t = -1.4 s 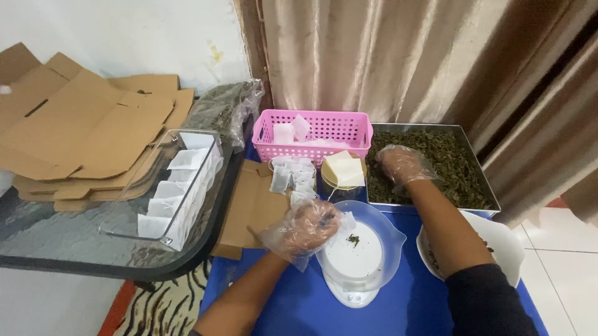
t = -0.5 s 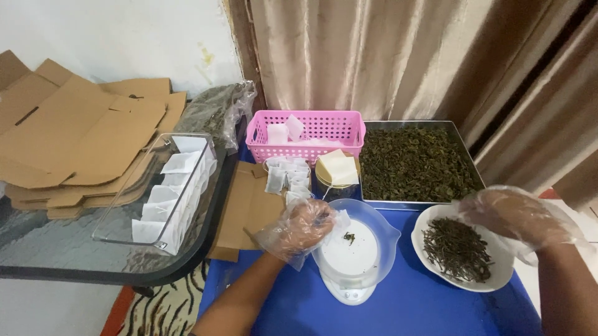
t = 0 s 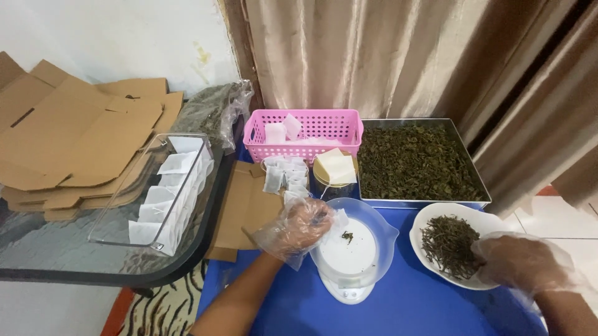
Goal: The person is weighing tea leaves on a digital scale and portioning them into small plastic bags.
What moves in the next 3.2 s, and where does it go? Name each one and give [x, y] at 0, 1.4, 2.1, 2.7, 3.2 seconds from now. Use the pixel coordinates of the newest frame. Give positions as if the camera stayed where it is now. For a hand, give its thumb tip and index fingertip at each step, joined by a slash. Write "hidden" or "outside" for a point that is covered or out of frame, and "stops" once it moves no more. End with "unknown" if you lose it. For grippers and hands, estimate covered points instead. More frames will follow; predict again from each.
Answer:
left hand: [327, 219]/[328, 216] [330, 216]/[328, 215] [323, 220]/[321, 219] [327, 219]/[329, 215] [311, 217]/[321, 219]
right hand: [470, 278]/[482, 262] [411, 170]/[413, 171] [394, 160]/[396, 160] [361, 220]/[356, 221] [379, 214]/[351, 210]

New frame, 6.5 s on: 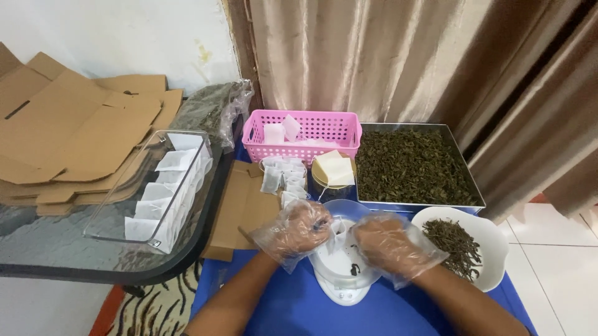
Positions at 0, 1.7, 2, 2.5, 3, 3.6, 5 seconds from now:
right hand: [351, 233]/[353, 240] [386, 218]/[369, 225] [401, 193]/[408, 187] [420, 162]/[423, 160] [394, 173]/[397, 174] [373, 216]/[369, 222] [371, 245]/[356, 228]

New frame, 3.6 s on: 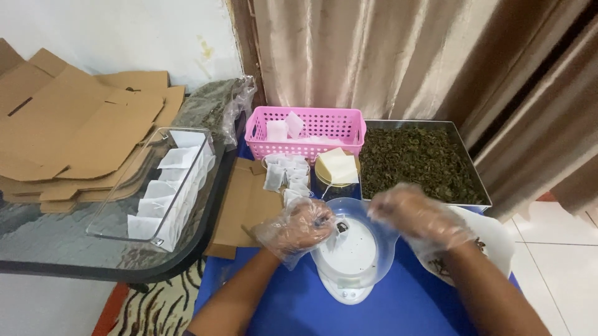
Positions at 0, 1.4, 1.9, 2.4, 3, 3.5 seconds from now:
left hand: [323, 227]/[325, 227] [335, 225]/[334, 224] [329, 227]/[330, 225] [315, 217]/[321, 220] [309, 215]/[322, 223] [323, 219]/[328, 220]
right hand: [379, 216]/[375, 222] [377, 246]/[362, 229] [378, 223]/[373, 235] [379, 227]/[368, 232] [396, 225]/[377, 222] [388, 249]/[357, 222]

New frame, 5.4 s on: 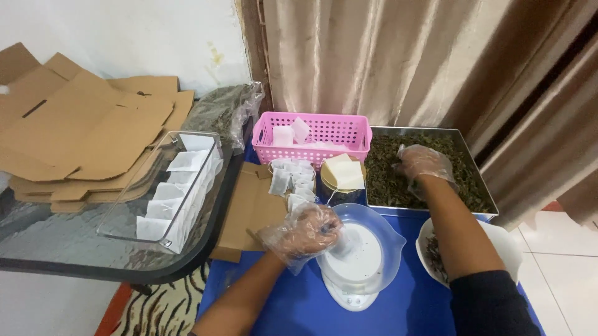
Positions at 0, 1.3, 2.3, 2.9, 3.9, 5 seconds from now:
right hand: [401, 166]/[403, 163] [382, 224]/[375, 226] [370, 227]/[363, 232] [359, 241]/[352, 243] [459, 225]/[460, 230] [364, 231]/[362, 231]

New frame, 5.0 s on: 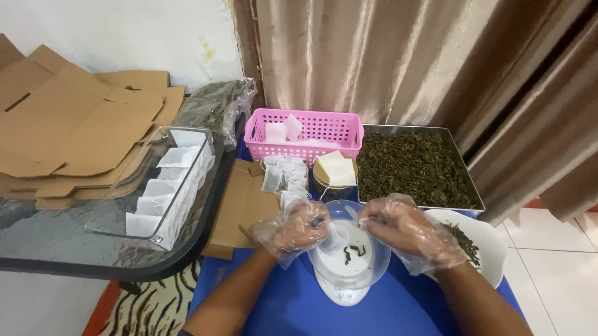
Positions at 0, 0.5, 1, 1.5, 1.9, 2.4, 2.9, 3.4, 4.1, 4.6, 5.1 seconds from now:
right hand: [358, 227]/[356, 227] [345, 229]/[340, 224] [344, 231]/[339, 229] [354, 218]/[351, 215] [340, 224]/[338, 221] [346, 237]/[337, 226] [346, 230]/[342, 228] [341, 227]/[336, 226] [359, 232]/[348, 227] [353, 222]/[348, 222] [354, 262]/[344, 225]

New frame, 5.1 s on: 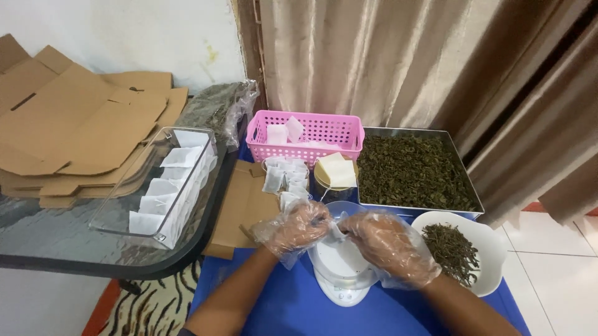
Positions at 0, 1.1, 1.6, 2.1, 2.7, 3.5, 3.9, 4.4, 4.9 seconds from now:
right hand: [355, 262]/[345, 225] [370, 230]/[392, 253] [350, 242]/[347, 228] [349, 241]/[346, 238] [413, 159]/[417, 164] [377, 207]/[369, 206] [345, 229]/[339, 223] [356, 253]/[344, 229] [405, 181]/[432, 166]

